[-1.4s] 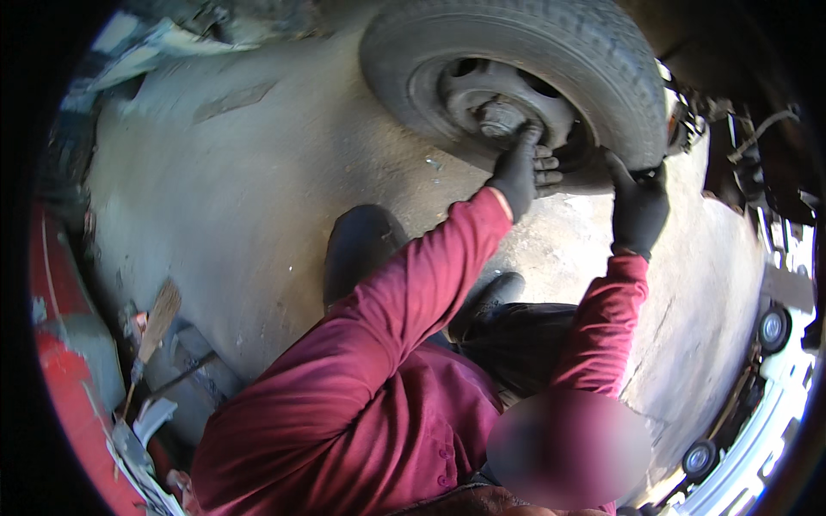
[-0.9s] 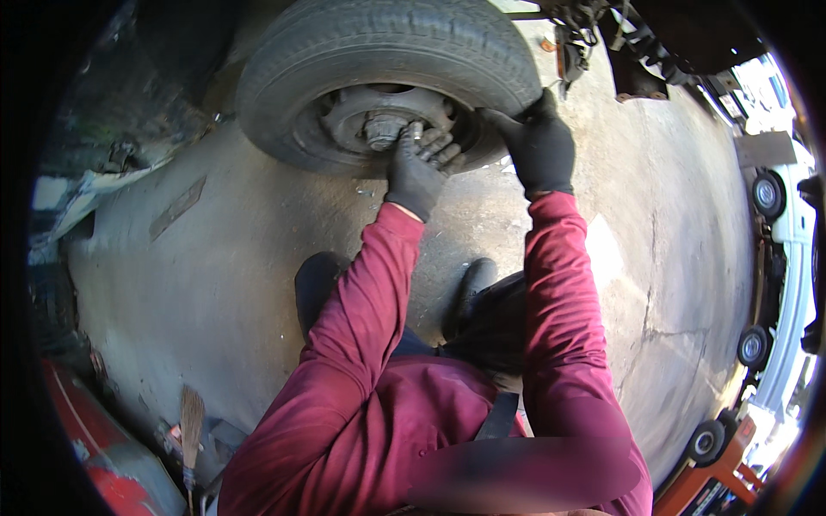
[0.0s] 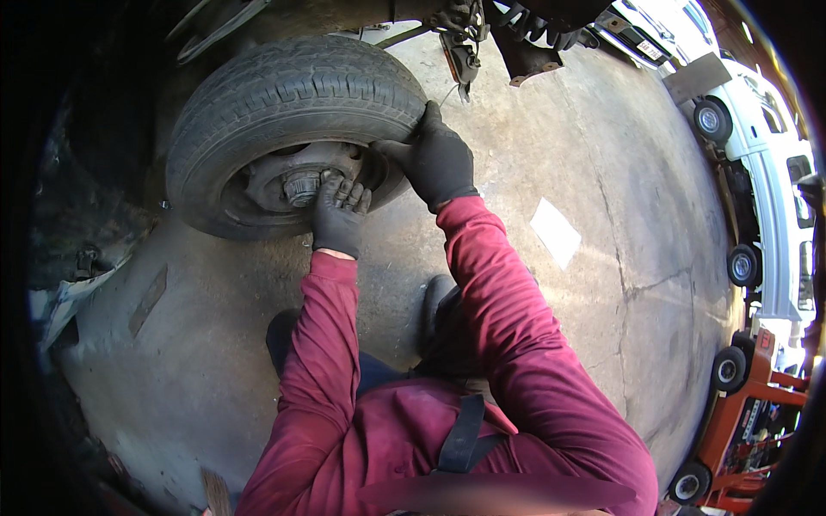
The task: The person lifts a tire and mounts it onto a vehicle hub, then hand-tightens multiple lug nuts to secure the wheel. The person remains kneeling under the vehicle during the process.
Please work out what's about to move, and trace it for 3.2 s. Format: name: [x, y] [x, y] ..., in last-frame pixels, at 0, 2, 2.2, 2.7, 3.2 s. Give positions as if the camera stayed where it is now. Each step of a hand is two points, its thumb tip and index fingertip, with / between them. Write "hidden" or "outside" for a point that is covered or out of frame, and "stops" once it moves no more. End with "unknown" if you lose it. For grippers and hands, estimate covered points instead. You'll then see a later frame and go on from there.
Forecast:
handful of silver lug nuts: hidden [289, 221] [280, 226] [263, 235] [273, 245]
left hand: [322, 179]/[338, 177] [259, 212]/[273, 211] [256, 211]/[267, 209] [240, 222]/[250, 222] [245, 227]/[257, 237]
right hand: [377, 145]/[423, 117] outside outside outside outside

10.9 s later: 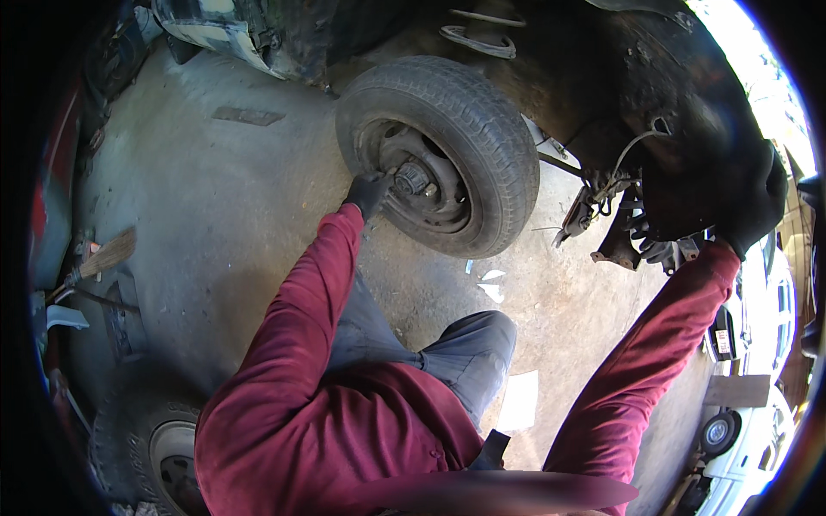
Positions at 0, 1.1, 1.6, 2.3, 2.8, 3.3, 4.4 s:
left hand: [391, 175]/[390, 185] [383, 166]/[387, 177] [382, 167]/[386, 177] [377, 165]/[376, 178] [379, 165]/[377, 176] [374, 159]/[373, 172] [372, 164]/[373, 173]

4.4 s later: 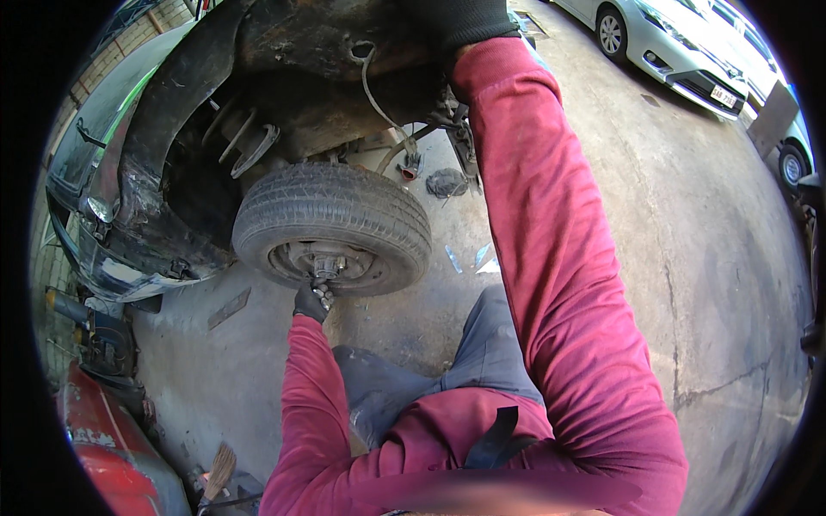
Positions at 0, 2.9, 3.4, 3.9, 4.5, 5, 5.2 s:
left hand: [313, 275]/[318, 281] [299, 264]/[304, 265] [304, 266]/[309, 264] [305, 261]/[307, 263] [314, 260]/[311, 266] stops

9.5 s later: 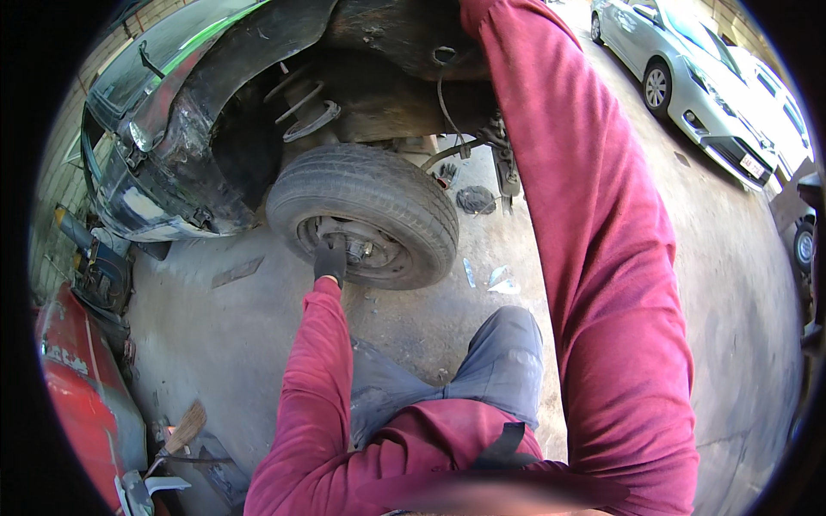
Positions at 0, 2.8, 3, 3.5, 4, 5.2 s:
left hand: [341, 238]/[332, 243] [356, 268]/[354, 265] [357, 268]/[355, 264] [369, 275]/[366, 272] [365, 266]/[362, 264] [362, 260]/[363, 263]
right hand: outside [411, 187]/[425, 115] [425, 264]/[470, 235] [422, 268]/[457, 246] stops

